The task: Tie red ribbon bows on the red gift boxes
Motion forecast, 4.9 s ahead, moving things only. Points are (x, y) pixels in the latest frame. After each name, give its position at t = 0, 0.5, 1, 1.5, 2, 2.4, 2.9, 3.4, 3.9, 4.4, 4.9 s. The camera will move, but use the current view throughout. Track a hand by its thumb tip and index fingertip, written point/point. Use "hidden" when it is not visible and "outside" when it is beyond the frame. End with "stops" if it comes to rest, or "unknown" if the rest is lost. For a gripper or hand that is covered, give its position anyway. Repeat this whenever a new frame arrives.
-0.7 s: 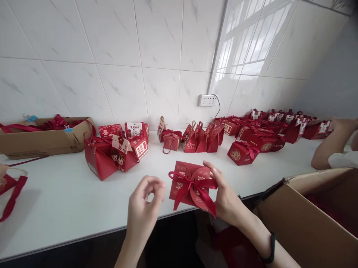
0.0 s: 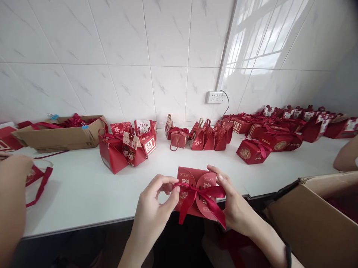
red gift box with rounded flaps and ribbon bow: (197, 194) (196, 196) (192, 193) (190, 191) stops
left hand: (175, 187)/(176, 185) (179, 190)/(178, 184) (178, 181)/(179, 183) (189, 192)/(183, 197) (185, 185)/(182, 199) (182, 188)/(179, 205) (173, 184)/(170, 196) (180, 174)/(179, 179) (177, 175)/(173, 171) (177, 177)/(174, 177) (178, 177)/(174, 175)
right hand: (208, 200)/(217, 174) (208, 202)/(217, 179) (199, 215)/(208, 168) (208, 171)/(211, 187) (196, 191)/(195, 175) (191, 202)/(189, 179) (190, 203)/(189, 183) stops

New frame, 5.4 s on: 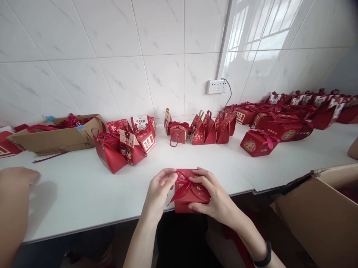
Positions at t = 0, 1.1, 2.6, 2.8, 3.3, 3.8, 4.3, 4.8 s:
left hand: (178, 173)/(175, 172) (173, 177)/(173, 174) (171, 181)/(171, 181) (171, 179)/(171, 179) (172, 181)/(172, 184) (172, 180)/(170, 184) (173, 181)/(174, 182) (173, 177)/(174, 180)
right hand: (190, 204)/(188, 181) (189, 204)/(189, 181) (189, 204)/(189, 181) (189, 204)/(189, 181) (189, 205)/(189, 181) (189, 204)/(189, 181) (198, 204)/(198, 170) (209, 171)/(217, 190)

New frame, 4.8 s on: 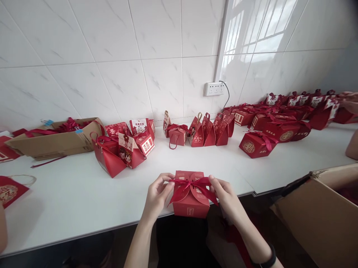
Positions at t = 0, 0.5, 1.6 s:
left hand: (173, 181)/(173, 184) (173, 178)/(174, 182) (183, 183)/(179, 169)
right hand: (208, 174)/(217, 193) (205, 178)/(210, 189) (195, 205)/(201, 169)

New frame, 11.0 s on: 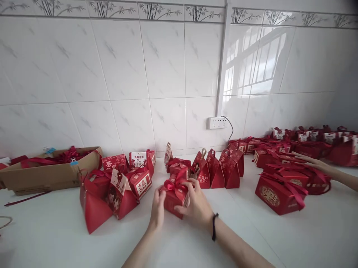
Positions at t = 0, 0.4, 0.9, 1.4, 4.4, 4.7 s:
red gift box with double-happiness label and ribbon bow: (176, 197) (179, 202) (182, 225) (184, 222) (190, 186) (179, 193)
left hand: (167, 188)/(167, 184) (172, 189)/(173, 182) (175, 194)/(181, 196) (159, 189)/(168, 193) (186, 208)/(178, 185) (175, 192)/(166, 186)
right hand: (176, 206)/(180, 184) (191, 186)/(190, 190) (187, 201)/(181, 199) (189, 205)/(182, 198) (194, 182)/(196, 178) (186, 192)/(189, 190)

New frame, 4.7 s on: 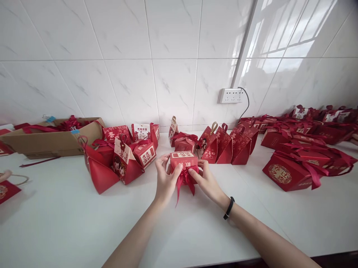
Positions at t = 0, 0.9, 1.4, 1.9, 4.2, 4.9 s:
left hand: (180, 165)/(171, 159) (184, 172)/(178, 173) (181, 171)/(176, 172) (171, 159)/(170, 168) (168, 165)/(167, 172) (173, 163)/(169, 169)
right hand: (191, 166)/(195, 164) (196, 163)/(198, 174) (197, 162)/(202, 172) (196, 162)/(200, 172) (197, 163)/(198, 171) (199, 160)/(198, 167)

